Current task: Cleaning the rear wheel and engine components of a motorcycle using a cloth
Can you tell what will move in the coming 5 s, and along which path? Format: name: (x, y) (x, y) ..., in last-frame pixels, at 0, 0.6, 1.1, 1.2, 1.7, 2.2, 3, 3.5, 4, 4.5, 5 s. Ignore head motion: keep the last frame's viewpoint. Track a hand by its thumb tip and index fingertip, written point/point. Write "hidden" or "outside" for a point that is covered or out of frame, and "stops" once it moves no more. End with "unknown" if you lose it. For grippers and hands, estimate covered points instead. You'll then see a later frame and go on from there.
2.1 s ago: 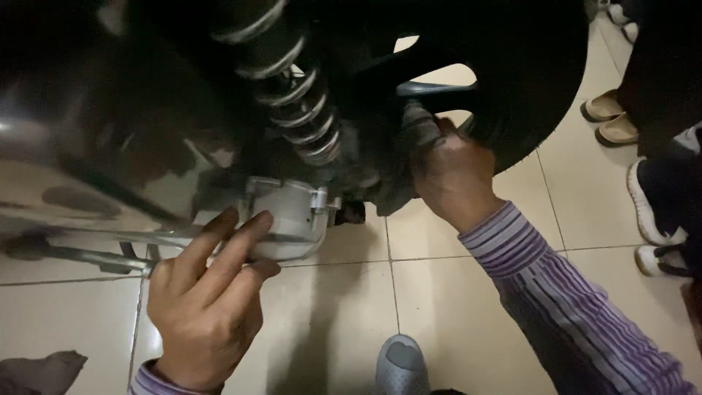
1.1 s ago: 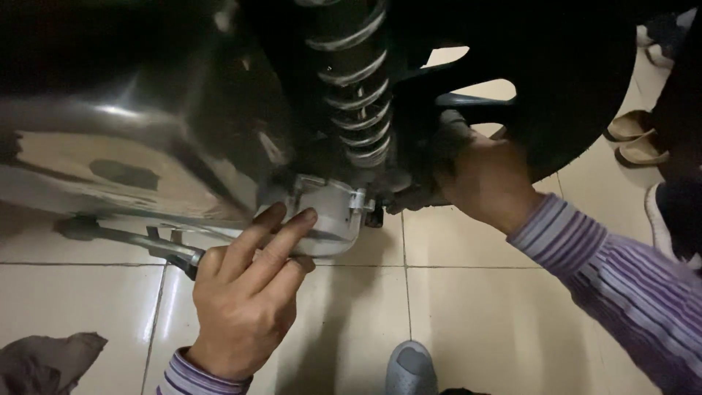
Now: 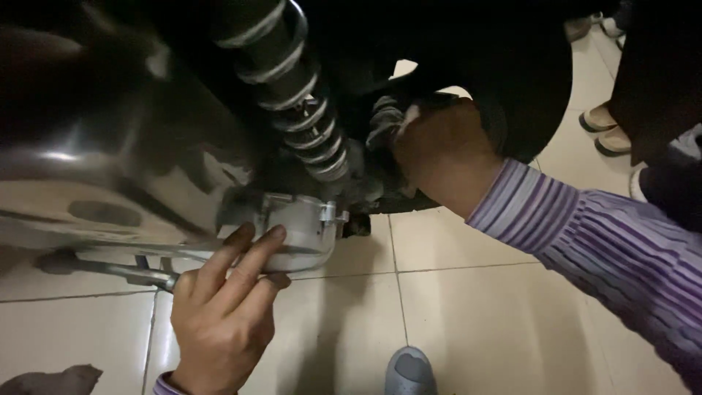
grey cleaning cloth: (389, 126) (438, 138) (525, 137) (525, 141) (505, 174) (436, 220) (426, 175) (387, 140) (435, 170) (389, 190) (388, 199)
black motorcycle rear wheel: (455, 82) (452, 78) (456, 93) (458, 93) (460, 104) (455, 101) (459, 106) stops
left hand: (264, 265)/(271, 296) (265, 267)/(259, 299) (261, 268)/(274, 291) (265, 268)/(275, 292) (273, 266)/(269, 297) (269, 263)/(279, 287) (273, 266)/(281, 291) (272, 266)/(279, 294) (269, 268)/(286, 290) stops
right hand: (417, 203)/(429, 134) (427, 158)/(437, 144) (520, 151)/(551, 157) (522, 149)/(544, 177) (503, 176)/(527, 151) (454, 213)/(458, 214) (431, 186)/(426, 170) (388, 140)/(388, 111) (437, 182)/(435, 153) (399, 218)/(401, 178) (373, 210)/(360, 204)

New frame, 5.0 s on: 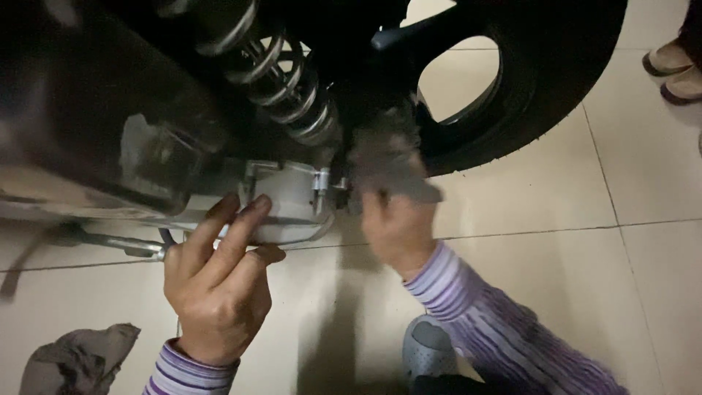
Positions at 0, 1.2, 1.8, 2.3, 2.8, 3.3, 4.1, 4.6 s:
grey cleaning cloth: (389, 162) (375, 205) (361, 206) (370, 241) (364, 204) (361, 179) (390, 159) (343, 151)
left hand: (253, 241)/(275, 262) (260, 245)/(278, 261) (265, 242)/(276, 266) (263, 241)/(274, 264) (272, 245)/(272, 262) (270, 245)/(279, 264) (257, 255)/(279, 266) (255, 248)/(278, 267)
right hand: (373, 175)/(360, 169) (379, 233)/(387, 196) (360, 199)/(360, 194) (377, 230)/(378, 213) (363, 202)/(375, 209) (362, 201)/(373, 164) (382, 161)/(405, 134) (315, 164)/(350, 120)

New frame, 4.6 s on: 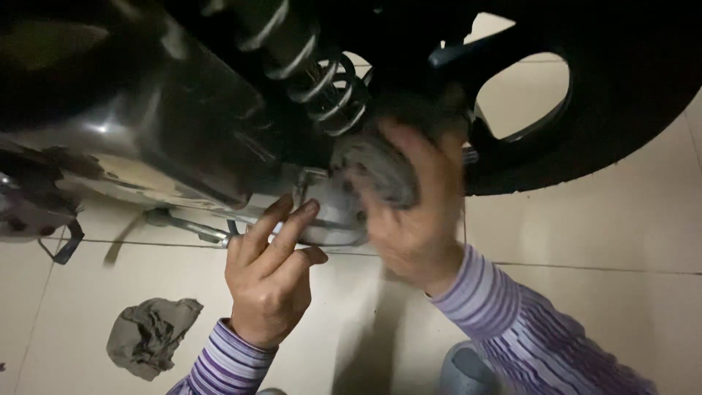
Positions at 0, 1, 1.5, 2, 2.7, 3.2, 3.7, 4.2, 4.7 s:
grey cleaning cloth: (384, 159) (391, 117) (368, 126) (314, 202) (270, 265) (262, 218) (126, 243) (157, 210) (171, 201)
left hand: (297, 242)/(316, 262) (300, 245)/(296, 266) (299, 254)/(306, 265) (299, 343)/(314, 282) (268, 275)/(280, 256) (292, 241)/(264, 212) (179, 261)/(127, 245) (187, 239)/(183, 241) (207, 226)/(202, 233)
right hand: (357, 170)/(392, 130) (363, 155)/(381, 72) (336, 125)/(374, 70) unknown

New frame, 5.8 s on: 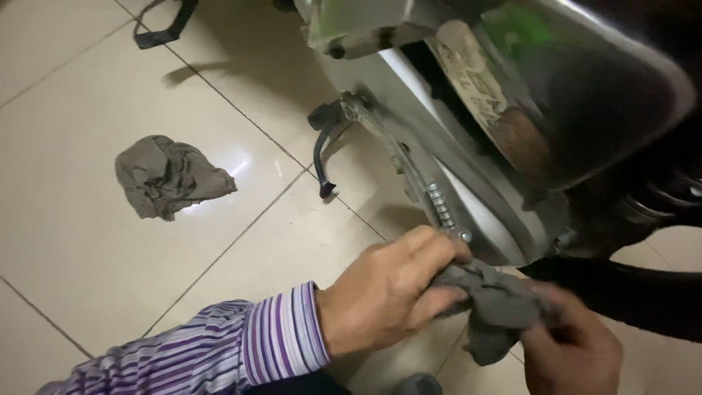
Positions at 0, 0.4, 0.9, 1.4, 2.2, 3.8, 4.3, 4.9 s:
grey cleaning cloth: (494, 302) (506, 270) (442, 193) (384, 138) (409, 181) (301, 118) (260, 64) (274, 85)
left hand: (463, 290)/(464, 259) (445, 255)/(439, 253) (408, 200)/(406, 197) (361, 132)/(371, 133) (402, 182)/(408, 182) (361, 124)/(367, 107) (301, 20)/outside (288, 51)/(304, 48)
right hand: (520, 311)/(527, 280) (561, 282)/(574, 247) (474, 223)/(460, 172) (371, 173)/(376, 119) (412, 196)/(418, 146) unknown

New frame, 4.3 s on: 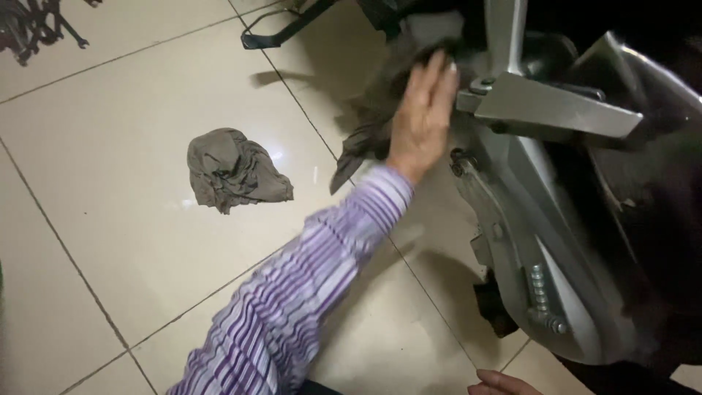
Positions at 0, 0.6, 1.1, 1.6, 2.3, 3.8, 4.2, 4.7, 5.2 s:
grey cleaning cloth: (386, 104) (387, 124) (403, 171) (393, 195) (399, 234) (431, 310) (495, 380) outside (553, 362)
left hand: (449, 82)/(442, 57) (421, 102)/(419, 96) (442, 192)/(442, 184) (455, 237)/(458, 208) (464, 283)/(470, 263) (458, 353)/(481, 339) (442, 346)/(460, 325) (492, 381)/(499, 347) (538, 313)/(509, 326)

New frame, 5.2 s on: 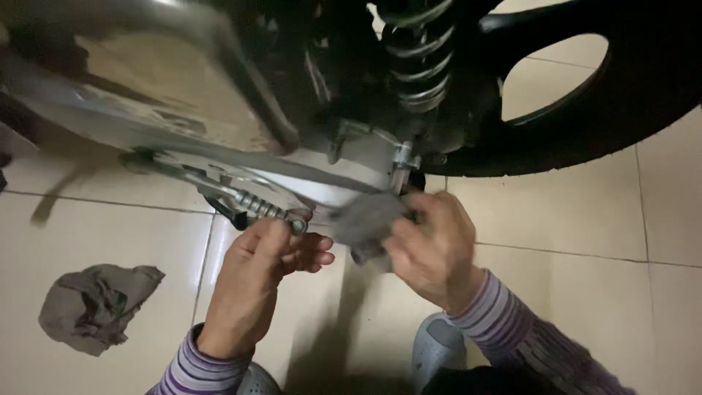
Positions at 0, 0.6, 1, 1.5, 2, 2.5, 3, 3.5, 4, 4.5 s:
grey cleaning cloth: (371, 225) (349, 241) (361, 231) (412, 182) (449, 168) (438, 160) (458, 159) (454, 151) (518, 176) (456, 201)
left hand: (284, 222)/(299, 243) (296, 215)/(313, 220) (293, 215)/(312, 223) (292, 218)/(311, 223) (287, 220)/(306, 221) (288, 220)/(308, 221) (284, 219)/(306, 219) (281, 219)/(301, 220) (284, 219)/(304, 222) (288, 219)/(308, 221)
right hand: (397, 228)/(400, 221) (401, 199)/(379, 192) (388, 214)/(370, 203) (420, 202)/(418, 190) (450, 183)/(461, 171) (445, 164)/(441, 146) (469, 175)/(468, 142) (454, 168)/(458, 151) (553, 173)/(570, 153) (466, 199)/(460, 184)

